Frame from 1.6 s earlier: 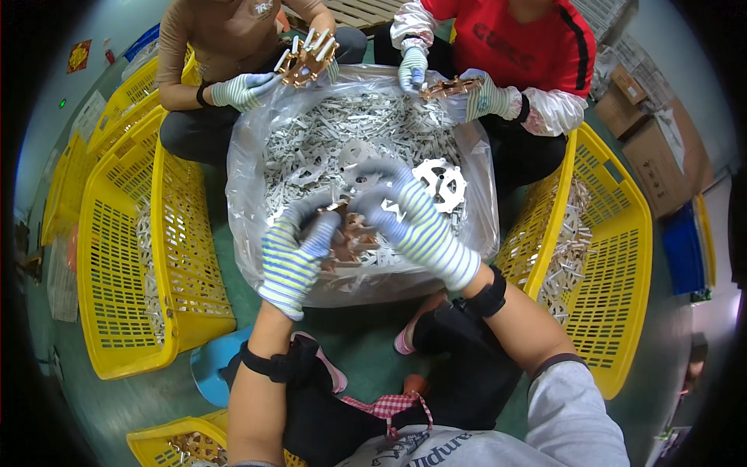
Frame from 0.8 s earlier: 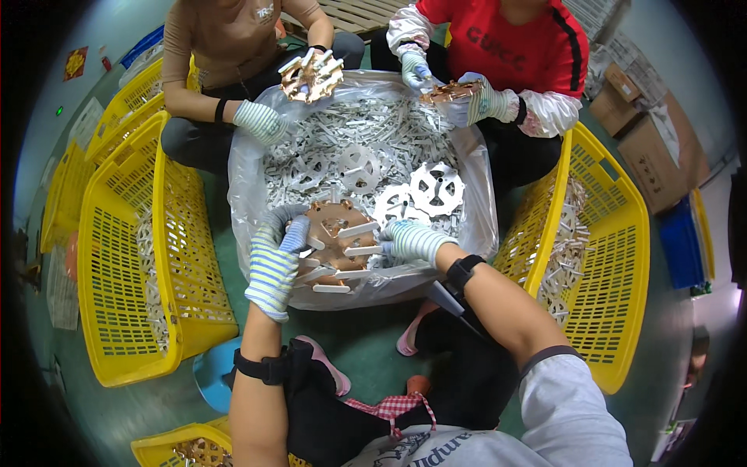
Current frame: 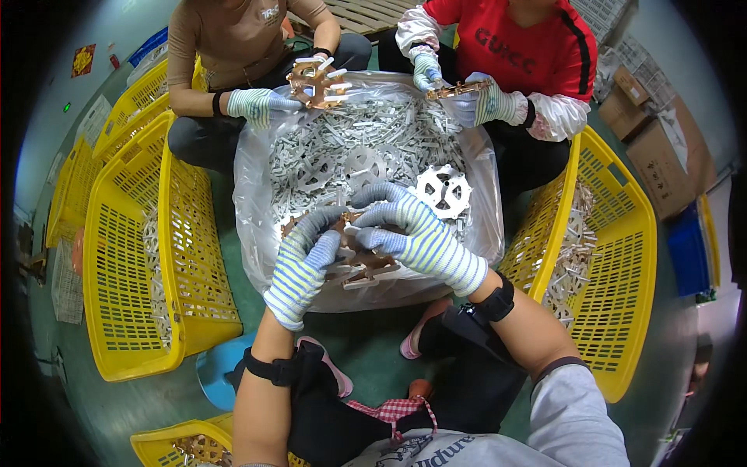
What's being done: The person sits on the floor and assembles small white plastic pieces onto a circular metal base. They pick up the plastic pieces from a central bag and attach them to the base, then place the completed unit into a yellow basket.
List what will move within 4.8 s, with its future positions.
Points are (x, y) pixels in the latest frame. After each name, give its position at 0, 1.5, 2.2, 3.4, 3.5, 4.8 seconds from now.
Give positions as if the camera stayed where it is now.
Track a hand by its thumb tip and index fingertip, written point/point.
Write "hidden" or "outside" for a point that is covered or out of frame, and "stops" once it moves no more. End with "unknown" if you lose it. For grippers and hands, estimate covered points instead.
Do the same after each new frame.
copper circular base with pegs: (362, 251) (363, 254) (348, 235) (362, 270) (361, 271) (362, 248)
left hand: (333, 234)/(339, 213) (337, 232)/(335, 217) (360, 261)/(342, 225) (349, 232)/(350, 218) (347, 229)/(348, 215) (329, 234)/(323, 219)
right hand: (366, 244)/(359, 231) (369, 251)/(350, 208) (361, 260)/(357, 240) (366, 249)/(353, 211) (370, 246)/(357, 209) (387, 222)/(375, 191)

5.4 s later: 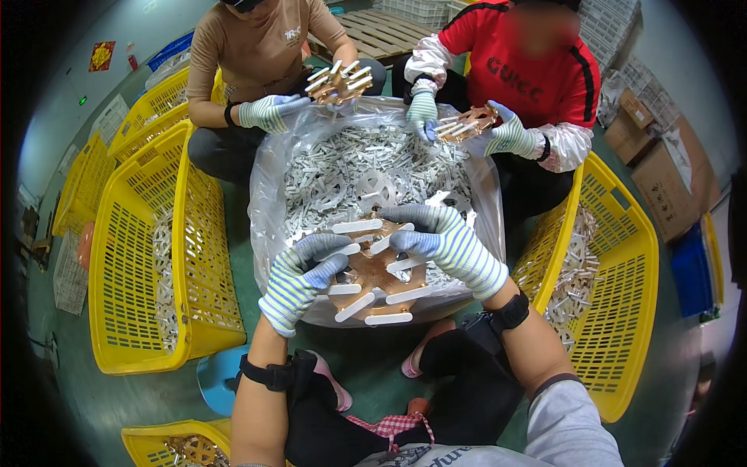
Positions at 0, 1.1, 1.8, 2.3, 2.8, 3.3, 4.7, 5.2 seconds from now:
copper circular base with pegs: (373, 270) (372, 246) (364, 242) (359, 241) (352, 236) (352, 234) (609, 175) (576, 319)
left hand: (342, 260)/(343, 240) (338, 257)/(338, 238) (333, 250)/(331, 234) (328, 247)/(326, 234) (320, 243)/(319, 231) (321, 242)/(319, 229) (288, 230)/(298, 209) (296, 230)/(303, 215)
right hand: (394, 240)/(382, 218) (407, 215)/(395, 196) (407, 214)/(409, 182) (390, 251)/(385, 226) (384, 269)/(381, 249) (384, 268)/(375, 250) (612, 223)/(610, 203) (589, 314)/(591, 310)

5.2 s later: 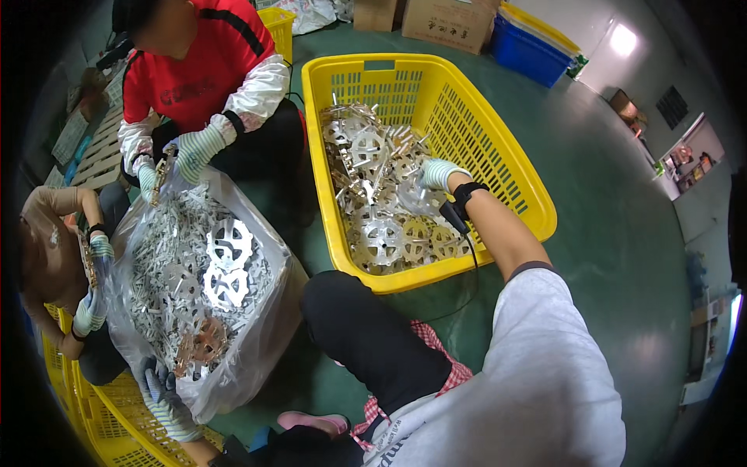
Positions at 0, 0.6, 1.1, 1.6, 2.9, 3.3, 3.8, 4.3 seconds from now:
copper circular base with pegs: (418, 196) (437, 220) hidden hidden hidden hidden hidden hidden
copper circular base with pegs: hidden hidden hidden hidden (169, 408) (195, 362) (156, 349) (171, 355)
left hand: (147, 375)/(145, 360) (158, 374)/(157, 362) (138, 393)/(137, 377) unknown
right hand: (423, 181)/(426, 175) (445, 211)/(447, 210) (439, 191)/(446, 193) (288, 176)/(278, 176) (184, 379)/(180, 382) (175, 339)/(171, 335) (259, 326)/(253, 318) (218, 318)/(218, 316)

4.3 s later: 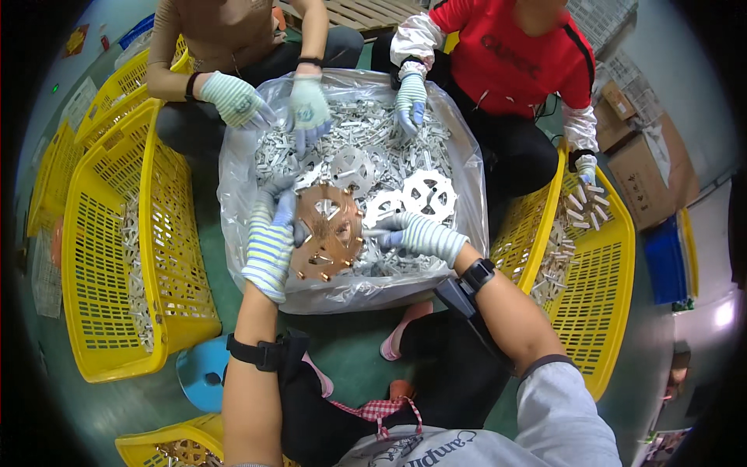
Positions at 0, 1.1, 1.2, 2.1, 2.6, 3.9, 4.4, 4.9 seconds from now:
copper circular base with pegs: (323, 231) (359, 282) (361, 283) (348, 235) (336, 235) (363, 256) (354, 241) (362, 246)
left hand: (291, 193)/(296, 187) (358, 226)/(358, 231) (358, 229)/(360, 232) (364, 239)/(362, 213) (328, 202)/(323, 192) (356, 222)/(350, 203) (352, 223)/(345, 209) (351, 220)/(351, 207)
right hand: (382, 243)/(377, 239) (377, 236)/(367, 217) (375, 234)/(369, 220) (379, 241)/(374, 227) (384, 220)/(380, 215) (377, 230)/(374, 199) (390, 211)/(377, 188) (375, 223)/(383, 211)

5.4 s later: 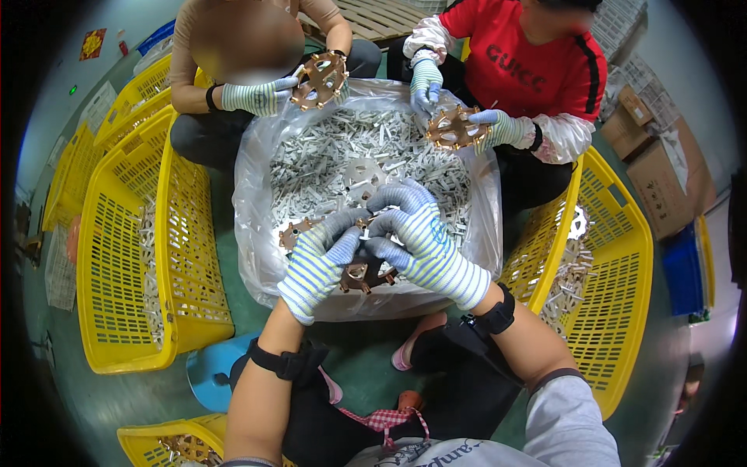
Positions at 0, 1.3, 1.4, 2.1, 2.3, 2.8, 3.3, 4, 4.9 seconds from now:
copper circular base with pegs: (366, 257) (344, 246) (342, 244) (357, 255) (371, 259) (363, 261) (367, 247) (366, 253) (349, 244)
small white plastic strip: hidden hidden hidden (355, 225) hidden hidden hidden hidden (371, 232)
left hand: (356, 232)/(365, 217) (332, 218)/(328, 204) (334, 221)/(329, 203) (341, 230)/(340, 213) (360, 240)/(358, 217) (357, 237)/(353, 218) (356, 234)/(358, 215) (358, 229)/(354, 218) (336, 232)/(335, 218)
right hand: (374, 247)/(379, 232) (403, 269)/(400, 264) (406, 272)/(403, 268) (414, 205)/(402, 194) (394, 225)/(383, 215) (380, 239)/(364, 217) (374, 244)/(373, 227) (387, 232)/(382, 215) (409, 223)/(410, 212)

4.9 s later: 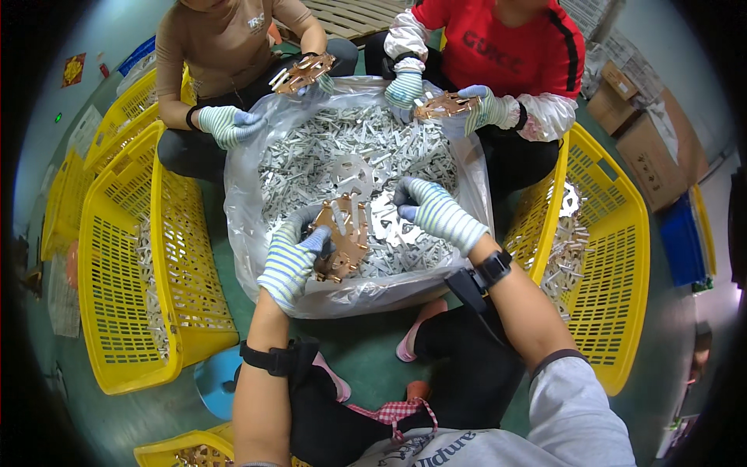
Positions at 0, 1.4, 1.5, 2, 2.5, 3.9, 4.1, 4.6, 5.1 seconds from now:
copper circular base with pegs: (340, 238) (361, 231) (360, 231) (360, 233) (358, 248) (373, 193) (324, 179) (334, 234) (359, 240)
small white plastic strip: (361, 224) hidden hidden hidden hidden (400, 232) (339, 226) hidden hidden
left hand: (326, 227)/(324, 214) (345, 223)/(348, 199) (346, 226)/(348, 199) (357, 231)/(346, 210) (333, 215)/(335, 206) (357, 232)/(350, 196) (302, 205)/(302, 192) (314, 216)/(314, 206) (339, 226)/(344, 206)
right hand: (398, 212)/(398, 202) (362, 237)/(359, 221) (360, 239)/(358, 222) (356, 245)/(351, 229) (371, 219)/(357, 198) (414, 168)/(400, 174) (390, 201)/(384, 211) (403, 257)/(399, 252) (384, 212)/(376, 194)

